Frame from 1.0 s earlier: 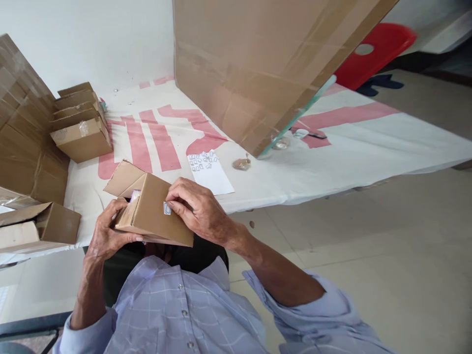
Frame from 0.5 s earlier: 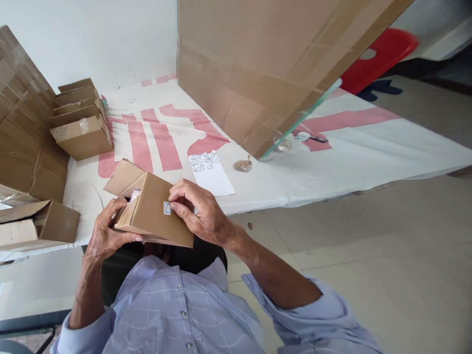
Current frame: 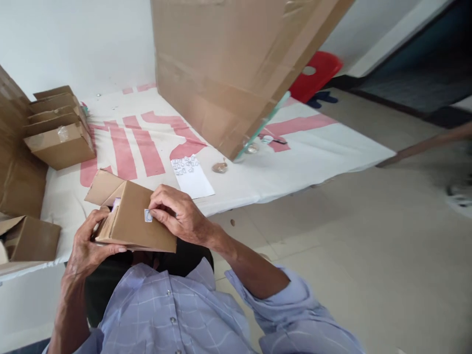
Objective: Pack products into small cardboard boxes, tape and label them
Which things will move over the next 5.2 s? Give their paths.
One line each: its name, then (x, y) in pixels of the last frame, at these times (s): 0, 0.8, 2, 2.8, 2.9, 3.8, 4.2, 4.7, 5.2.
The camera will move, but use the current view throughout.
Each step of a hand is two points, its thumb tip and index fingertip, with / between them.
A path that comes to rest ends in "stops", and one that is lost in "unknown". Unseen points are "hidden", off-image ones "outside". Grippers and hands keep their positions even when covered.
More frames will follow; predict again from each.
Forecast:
left hand: (127, 245)/(113, 218) (126, 239)/(112, 219) (118, 232)/(114, 218) (125, 238)/(112, 217) (126, 240)/(113, 218) (129, 247)/(114, 220) stops
right hand: (151, 208)/(154, 216) (149, 206)/(153, 215) (202, 164)/(199, 168) (205, 162)/(201, 165) (204, 160)/(199, 163) (153, 209)/(140, 213) (154, 211)/(143, 216) (153, 209)/(150, 217) (155, 211)/(150, 217)

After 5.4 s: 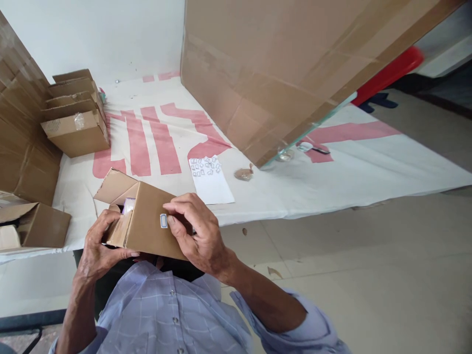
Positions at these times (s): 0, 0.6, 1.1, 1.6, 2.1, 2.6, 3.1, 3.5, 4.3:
small white label sticker: (164, 220) (163, 225) (165, 230) (166, 229) (167, 229) (166, 231) (165, 231) (165, 227) (162, 225)
left hand: (140, 251)/(124, 222) (140, 253)/(124, 224) (140, 255)/(125, 226) (141, 255)/(127, 225) (142, 256)/(128, 225) (141, 257)/(128, 225) (141, 255)/(127, 226) (135, 246)/(123, 223) (128, 241)/(120, 222)
right hand: (171, 217)/(161, 215) (167, 217)/(162, 228) (168, 221)/(167, 231) (167, 218)/(169, 230) (172, 216)/(174, 232) (172, 219)/(174, 233) (168, 221)/(168, 231) (164, 219)/(169, 229) (160, 222)/(171, 230)

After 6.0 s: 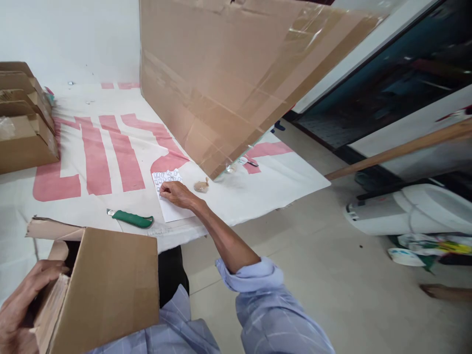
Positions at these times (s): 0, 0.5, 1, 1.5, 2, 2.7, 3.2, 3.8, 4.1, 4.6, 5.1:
small open cardboard box: hidden hidden hidden (86, 342) outside hidden outside outside outside hidden hidden
small white label sticker: (161, 191) (160, 190) (158, 193) (159, 201) hidden hidden hidden hidden hidden hidden hidden
purple tissue pack: hidden hidden hidden (81, 271) (76, 264) (47, 320) (70, 267) (69, 273) (67, 279) (69, 330) hidden
right hand: (163, 194)/(163, 197) (163, 194)/(161, 197) (162, 195)/(160, 199) (160, 201)/(157, 203) (112, 252)/(115, 234) (97, 262)/(106, 267) (90, 269)/(86, 263) (86, 269)/(89, 268) (73, 260)/(73, 259) (102, 301)/(116, 295) unknown

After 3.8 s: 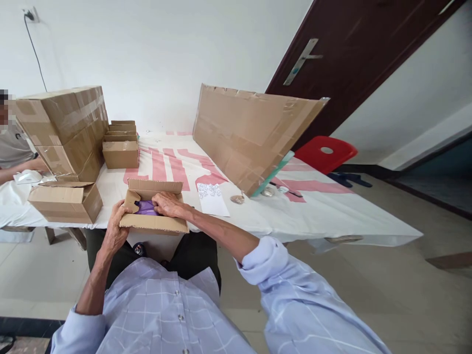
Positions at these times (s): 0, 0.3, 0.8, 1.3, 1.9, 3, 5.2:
small open cardboard box: (153, 210) (155, 209) (156, 201) stops
purple tissue pack: (147, 207) (155, 198) (174, 186) (156, 183) (161, 184) (158, 189) (176, 212)
left hand: (127, 223)/(132, 214) (126, 219)/(132, 210) (135, 201)/(127, 180) (151, 196)/(144, 176) (151, 190)/(149, 180) unknown
right hand: (157, 208)/(157, 210) (162, 187)/(159, 191) (191, 172)/(194, 177) (188, 195)/(177, 176) (173, 183)/(174, 186) (170, 189)/(172, 188) (182, 226)/(185, 196)

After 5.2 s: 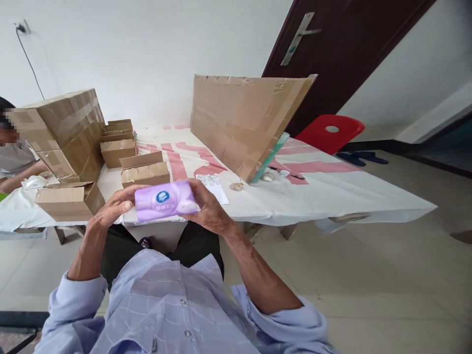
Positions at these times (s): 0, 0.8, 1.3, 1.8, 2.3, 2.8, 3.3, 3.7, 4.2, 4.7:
small open cardboard box: (145, 175) (147, 177) (172, 162) (146, 169) (117, 167) (119, 159) (122, 146) (121, 152) stops
purple tissue pack: (166, 201) (96, 149) (127, 167) (117, 164) hidden hidden hidden hidden hidden hidden
left hand: (133, 204)/(151, 191) (99, 151)/(90, 140) (126, 170)/(124, 162) (125, 189)/(125, 191) (125, 176)/(125, 185) (127, 165)/(127, 173) (135, 155)/(130, 157) (134, 173)/(132, 170) (176, 231)/(179, 227) (47, 194)/(46, 200)
right hand: (173, 213)/(175, 186) (158, 181)/(158, 168) (183, 173)/(190, 164) (156, 177)/(159, 165) (141, 182)/(139, 169) (179, 200)/(178, 196) (179, 199)/(179, 196) (180, 200)/(181, 199) stops

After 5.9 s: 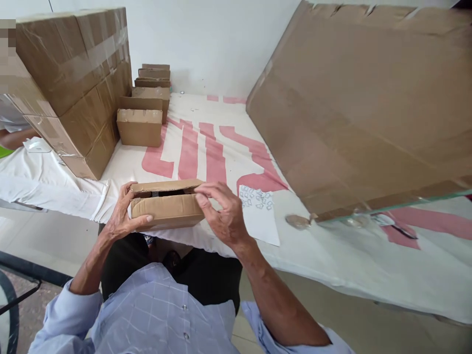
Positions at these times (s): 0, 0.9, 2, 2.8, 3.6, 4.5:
small taped cardboard box: (168, 206) (170, 205) (172, 205) (174, 200) (177, 198) (177, 198)
scrap of clear tape: hidden hidden hidden (148, 197) (205, 236) (313, 244)
left hand: (151, 217)/(147, 195) (155, 220)/(148, 196) (150, 202)/(153, 202) (149, 205)/(154, 201) (208, 233)/(195, 222) (298, 228)/(291, 223)
right hand: (196, 194)/(192, 195) (159, 199)/(155, 202) (162, 199)/(155, 201) (149, 196)/(149, 201) (204, 232)/(205, 241) (347, 253)/(294, 248)

